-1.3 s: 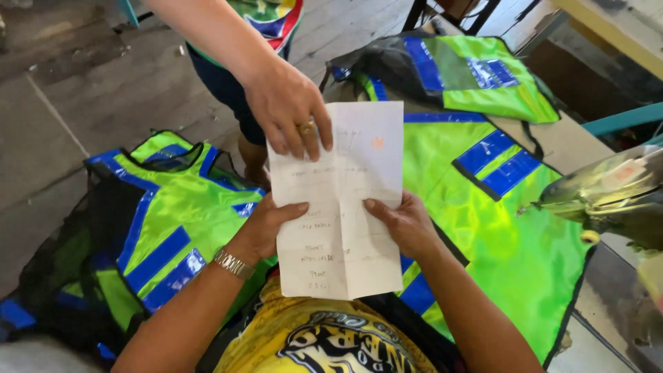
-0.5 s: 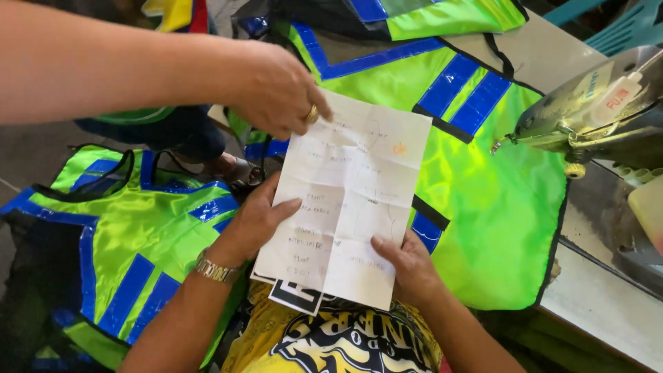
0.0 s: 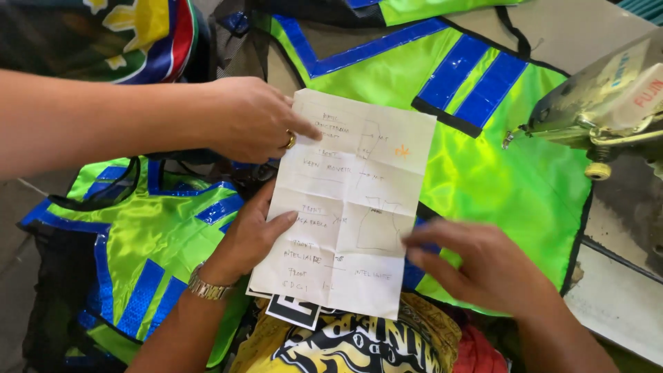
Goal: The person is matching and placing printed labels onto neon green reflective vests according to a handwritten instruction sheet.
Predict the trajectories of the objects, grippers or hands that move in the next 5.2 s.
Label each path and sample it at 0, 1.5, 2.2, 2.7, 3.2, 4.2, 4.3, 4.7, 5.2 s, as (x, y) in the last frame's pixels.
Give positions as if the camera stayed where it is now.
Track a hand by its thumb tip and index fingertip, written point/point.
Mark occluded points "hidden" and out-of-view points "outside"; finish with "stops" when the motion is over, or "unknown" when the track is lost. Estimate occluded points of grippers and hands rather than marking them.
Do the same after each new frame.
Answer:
white handwritten instruction sheet: (345, 203) (347, 188) (353, 192) (354, 192) (354, 192) (353, 192) (353, 192) (353, 193) (357, 197)
left hand: (295, 214)/(297, 174) (291, 228)/(291, 190) (295, 229)/(304, 214) (294, 229)/(300, 208) (295, 228)/(302, 207) (287, 222)/(299, 205) (289, 222)/(301, 200) (292, 224)/(299, 192) (292, 224)/(301, 197)
right hand: (413, 257)/(401, 246) (398, 295)/(379, 264) (411, 277)/(392, 265) stops

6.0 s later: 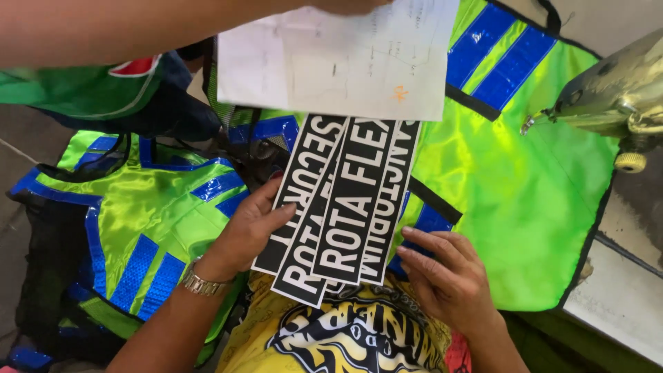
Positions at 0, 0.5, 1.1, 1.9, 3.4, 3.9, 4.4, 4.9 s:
stack of black and white printed labels: (340, 203) (340, 204) (342, 204) (342, 205) (329, 226) (334, 226) (338, 221) (339, 220)
left hand: (294, 208)/(304, 179) (294, 207)/(306, 186) (296, 206)/(308, 183) (297, 204)/(310, 184) (302, 209)/(310, 182) (301, 208)/(308, 184) (297, 208)/(309, 187) (299, 206)/(302, 166)
right hand: (403, 264)/(399, 250) (404, 258)/(399, 244) (406, 251)/(401, 243) (403, 248)/(399, 241) (342, 161)/(329, 151) (359, 191)/(351, 175) (394, 203)/(393, 165) (450, 209)/(451, 192)

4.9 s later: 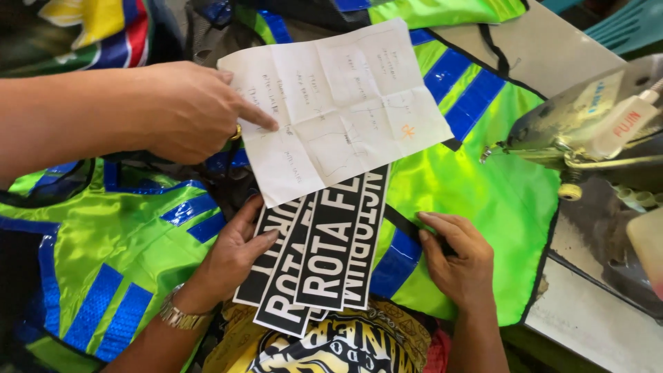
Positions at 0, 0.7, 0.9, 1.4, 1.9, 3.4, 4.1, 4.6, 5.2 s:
stack of black and white printed labels: (316, 246) (318, 252) (320, 249) (321, 248) (322, 248) (323, 244) (323, 245) (323, 245) (316, 270)
left hand: (276, 233)/(278, 192) (279, 231)/(279, 194) (278, 233)/(275, 193) (280, 232)/(278, 191) (281, 231)/(283, 193) (279, 230)/(281, 189) (280, 230)/(279, 188) (281, 231)/(280, 188) (285, 227)/(301, 203)
right hand: (421, 233)/(422, 217) (421, 233)/(420, 219) (421, 233)/(420, 219) (422, 233)/(420, 219) (422, 231)/(420, 219) (421, 231)/(419, 219) (420, 232)/(420, 219) (421, 232)/(420, 219) (402, 247)/(418, 218)

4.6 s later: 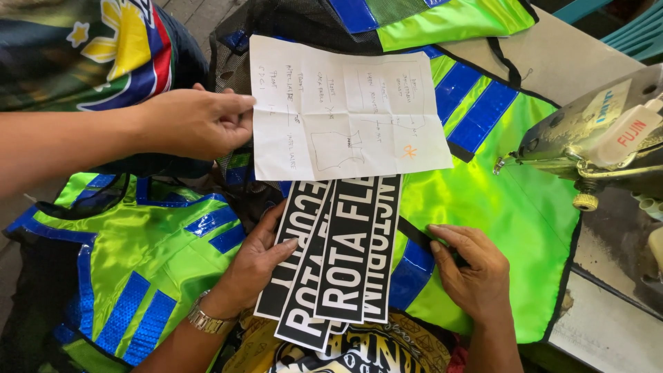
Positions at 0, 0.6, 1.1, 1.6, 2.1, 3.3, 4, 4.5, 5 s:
stack of black and white printed labels: (335, 255) (327, 280) (323, 280) (319, 281) (320, 283) (317, 320) stops
left hand: (294, 241)/(294, 200) (298, 237)/(314, 214) (293, 247)/(291, 201) (294, 245)/(291, 199) (295, 240)/(296, 203) (345, 270)/(355, 285) (248, 140)/(280, 143) (230, 139)/(273, 149) (238, 121)/(282, 160)
right hand: (433, 243)/(431, 229) (413, 258)/(428, 229) (366, 248)/(355, 235) (361, 257)/(354, 241) (360, 250)/(357, 244) (445, 293)/(444, 286) (450, 280)/(448, 272) stops

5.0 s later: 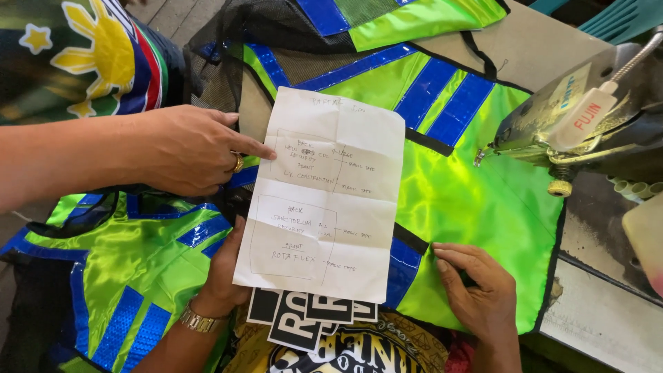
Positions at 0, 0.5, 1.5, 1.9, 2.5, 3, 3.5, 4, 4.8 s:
white handwritten instruction sheet: (322, 195) (324, 193) (333, 192) (332, 192) (326, 196) (328, 195) (329, 193) (332, 197) (338, 202)
left hand: (222, 117)/(268, 154) (201, 121)/(248, 140) (119, 204)/(145, 200) (138, 199)/(170, 194) (201, 185)/(216, 173) (191, 194)/(217, 177) (181, 180)/(205, 173) (182, 187)/(198, 175) (186, 190)/(190, 182)

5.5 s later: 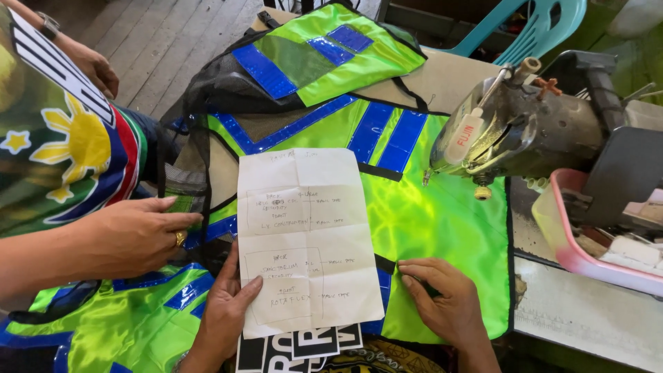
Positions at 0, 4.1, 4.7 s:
white handwritten instruction sheet: (308, 238) (255, 272) outside
stack of black and white printed labels: (298, 347) outside outside
left hand: (260, 281)/(239, 241) (210, 306)/(209, 272) outside
right hand: (404, 278)/(399, 271) (451, 337)/(431, 308) (274, 260)/(258, 249)

